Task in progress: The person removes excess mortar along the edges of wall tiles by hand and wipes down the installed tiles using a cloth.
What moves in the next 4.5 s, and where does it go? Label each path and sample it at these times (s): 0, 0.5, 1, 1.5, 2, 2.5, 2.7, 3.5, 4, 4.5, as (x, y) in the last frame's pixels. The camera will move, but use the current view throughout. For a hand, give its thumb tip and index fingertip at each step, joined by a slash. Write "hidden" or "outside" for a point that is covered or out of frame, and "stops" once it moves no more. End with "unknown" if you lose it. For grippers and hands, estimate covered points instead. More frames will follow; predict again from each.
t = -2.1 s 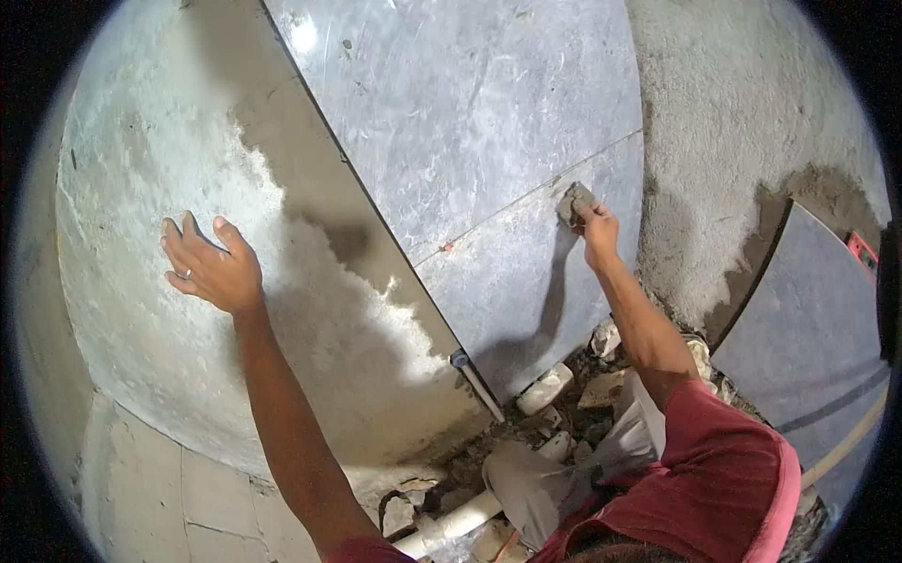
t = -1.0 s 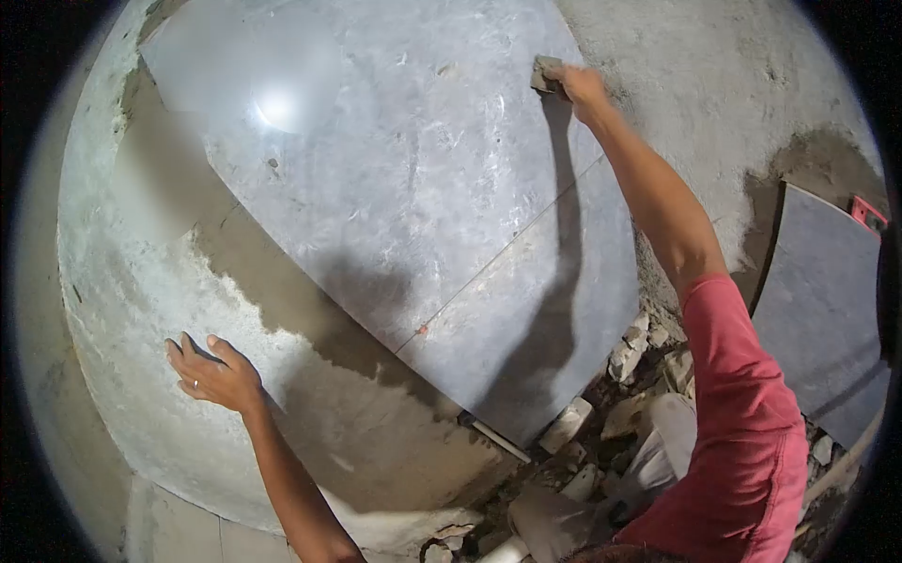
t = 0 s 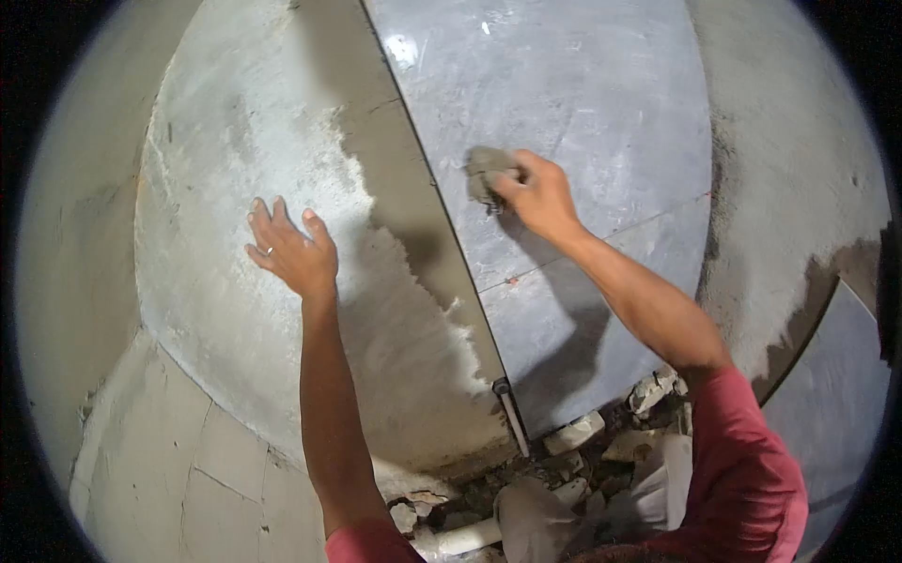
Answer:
small mortar-covered scraper: (489, 175) (411, 60) outside outside outside outside (385, 9) (716, 178) (718, 77) (687, 40)
left hand: (309, 213)/(278, 202) (309, 206)/(279, 199) (267, 51)/(235, 55) (255, 15)/(236, 15) (255, 14)/(241, 5) (255, 22)/(237, 22) (254, 21)/(241, 13) (249, 29)/(230, 28) (249, 38)/(226, 41) (254, 20)/(234, 13)
right hand: (499, 174)/(504, 173) (417, 64)/(427, 72) outside outside outside outside (398, 15)/(390, 4) (731, 176)/(721, 186) (724, 75)/(721, 85) (700, 34)/(690, 47)

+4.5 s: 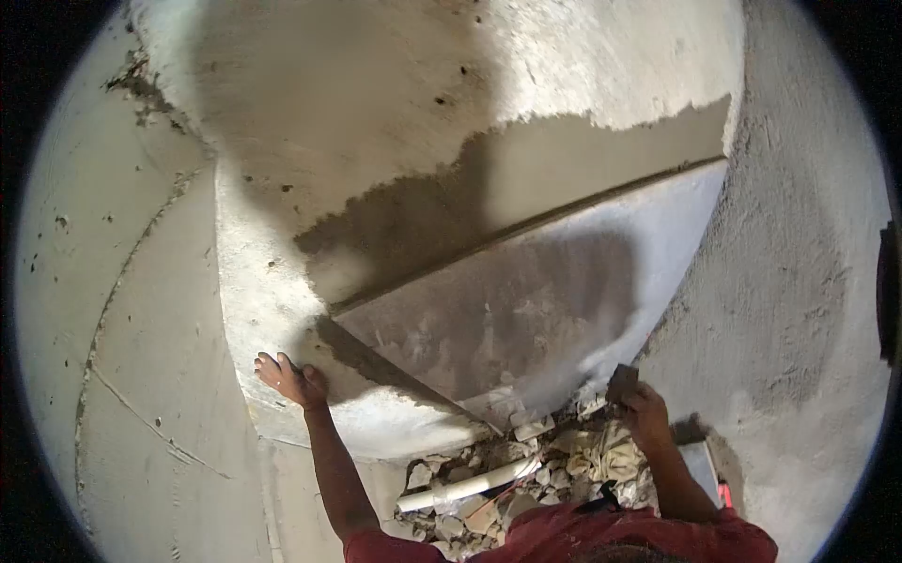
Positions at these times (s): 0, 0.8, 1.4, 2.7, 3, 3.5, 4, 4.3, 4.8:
small mortar-covered scraper: (622, 383) (623, 400) (501, 238) (514, 224) (466, 218) (619, 157) (741, 158) (730, 148) (740, 176)
right hand: (627, 395)/(622, 383) (628, 414)/(629, 405) (522, 263)/(510, 242) (544, 224)/(520, 217) (483, 279)/(467, 269) (646, 203)/(636, 183) (755, 170)/(747, 147) (746, 166)/(740, 140) (745, 188)/(754, 170)

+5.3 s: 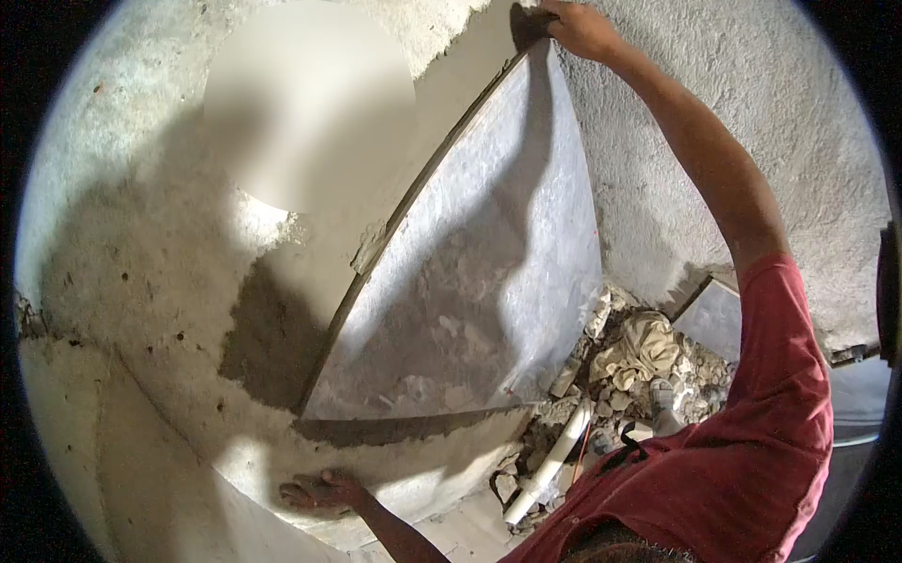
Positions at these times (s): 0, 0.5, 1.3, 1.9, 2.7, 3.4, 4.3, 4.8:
small mortar-covered scraper: (533, 20) (477, 91) (297, 325) (385, 434) (406, 301) (316, 395) (692, 403) (686, 497)
left hand: (322, 472)/(290, 477) (323, 471)/(290, 475) (323, 469)/(293, 475) (323, 469)/(294, 475) (323, 470)/(292, 474) (321, 469)/(294, 473) (305, 466)/(283, 474) (437, 433)/(411, 418)
right hand: (556, 26)/(542, 15) (500, 88)/(469, 68) (326, 368)/(315, 354) (408, 430)/(380, 419) (421, 311)/(415, 296) (344, 417)/(315, 419) (692, 407)/(695, 400) (686, 498)/(685, 496)

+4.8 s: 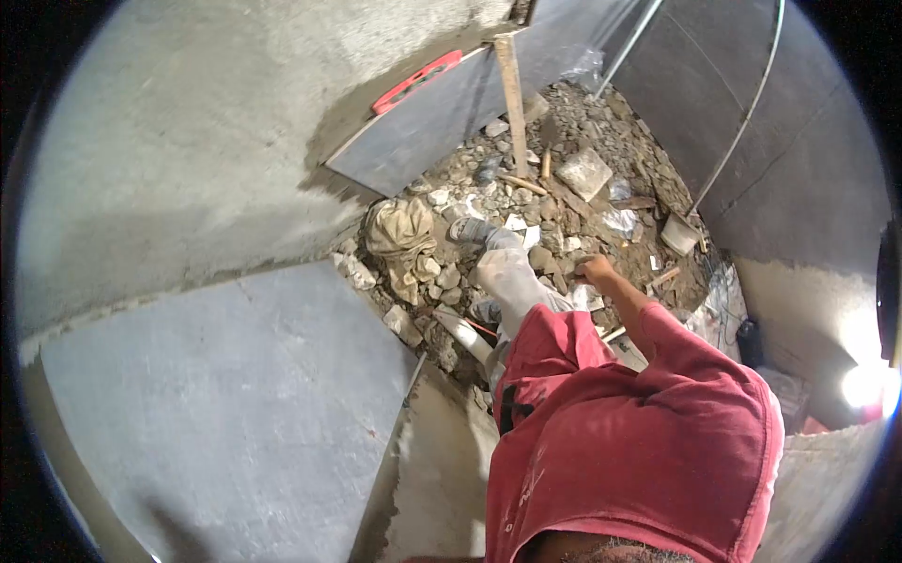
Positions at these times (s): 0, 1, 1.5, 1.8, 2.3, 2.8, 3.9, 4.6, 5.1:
dirty beige cloth: (399, 232) (399, 232) (390, 252) (360, 326) (388, 466) outside outside (201, 528) outside
left hand: outside (443, 327)/(442, 327) (505, 366)/(509, 364) (431, 350)/(420, 364) (414, 445)/(416, 452) (222, 531)/(231, 543) (227, 554)/(230, 560) (163, 503)/(165, 509) outside
right hand: (575, 268)/(573, 268) (447, 231)/(440, 228) (399, 255)/(403, 250) (371, 326)/(372, 324) (320, 482)/(311, 481) (303, 213)/(299, 216) (271, 197)/(265, 207) (239, 306)/(241, 302) (319, 216)/(317, 220)

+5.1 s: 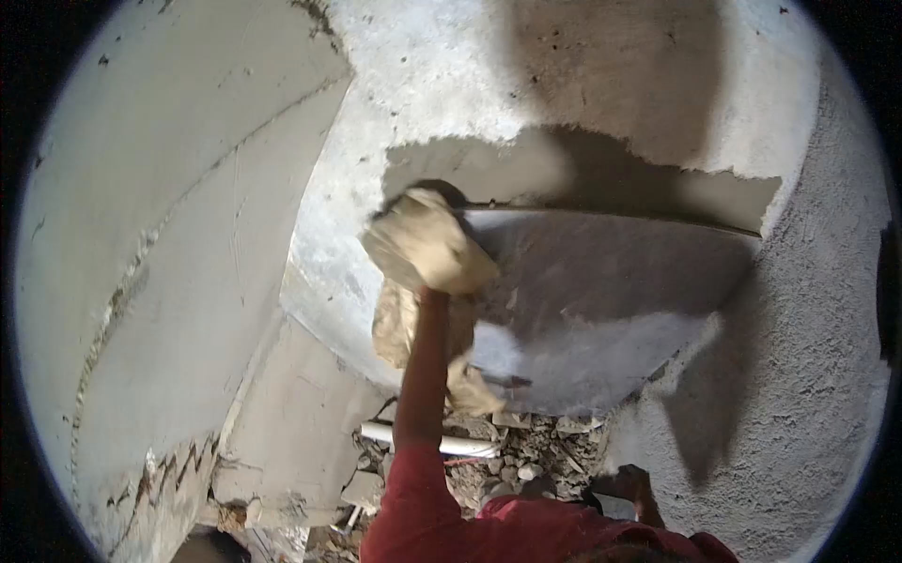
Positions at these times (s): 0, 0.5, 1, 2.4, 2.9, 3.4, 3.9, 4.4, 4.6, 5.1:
dirty beige cloth: (427, 267) (600, 249) (726, 260) (726, 309) (697, 316) (522, 265) (444, 291) (387, 280) (398, 318) (388, 250)
left hand: (481, 247)/(476, 238) (617, 258)/(616, 246) (747, 275)/(743, 275) (636, 366)/(650, 330) (417, 420)/(425, 421) (434, 390)/(440, 383) (390, 419)/(397, 414) (379, 291)/(365, 279) (372, 314)/(364, 308) (396, 247)/(378, 234)
right hand: (620, 476)/(620, 471) (629, 494)/(625, 492) (630, 470)/(629, 467) (757, 257)/(779, 250) (734, 242)/(748, 238) (453, 254)/(445, 226) (402, 275)/(386, 254) (362, 293)/(346, 274) (529, 274)/(507, 260) (652, 225)/(646, 213)

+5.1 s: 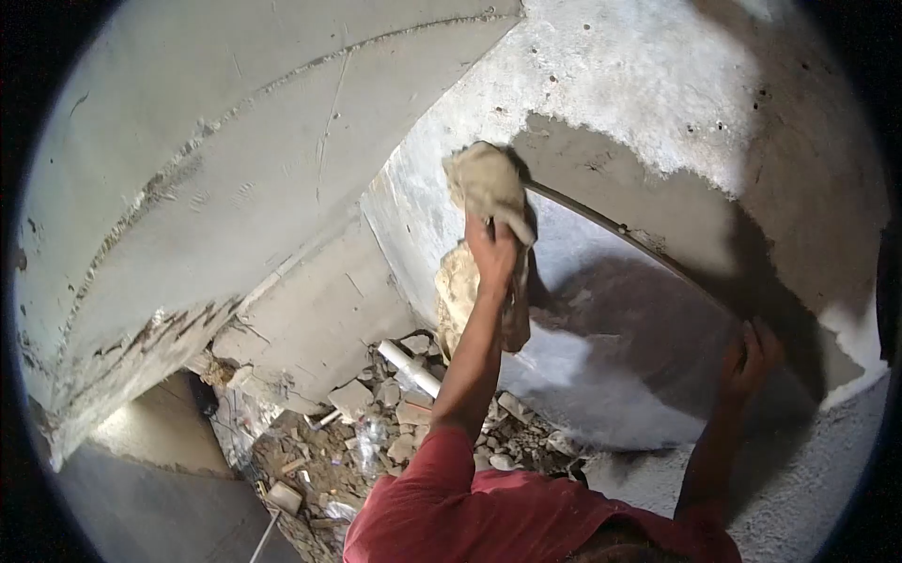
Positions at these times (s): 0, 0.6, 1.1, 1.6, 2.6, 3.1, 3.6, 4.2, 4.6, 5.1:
dirty beige cloth: (486, 211) (488, 234) (490, 328) (487, 218) (490, 343) (488, 298) (427, 282) (489, 412) (528, 440) (523, 449)
left hand: (497, 212)/(484, 191) (495, 247)/(493, 226) (500, 328)/(497, 320) (505, 230)/(493, 209) (505, 348)/(501, 343) (489, 310)/(493, 300) (383, 272)/(389, 255) (506, 439)/(507, 425) (386, 469)/(386, 467) (374, 433)/(372, 430)
right hand: (745, 337)/(747, 322) (747, 347)/(750, 340) (746, 336)/(747, 330) (743, 345)/(748, 334) (750, 346)/(756, 337) (748, 342)/(755, 329) (736, 356)/(740, 337) (514, 394)/(507, 398) (566, 436)/(574, 430) (558, 457)/(568, 452)

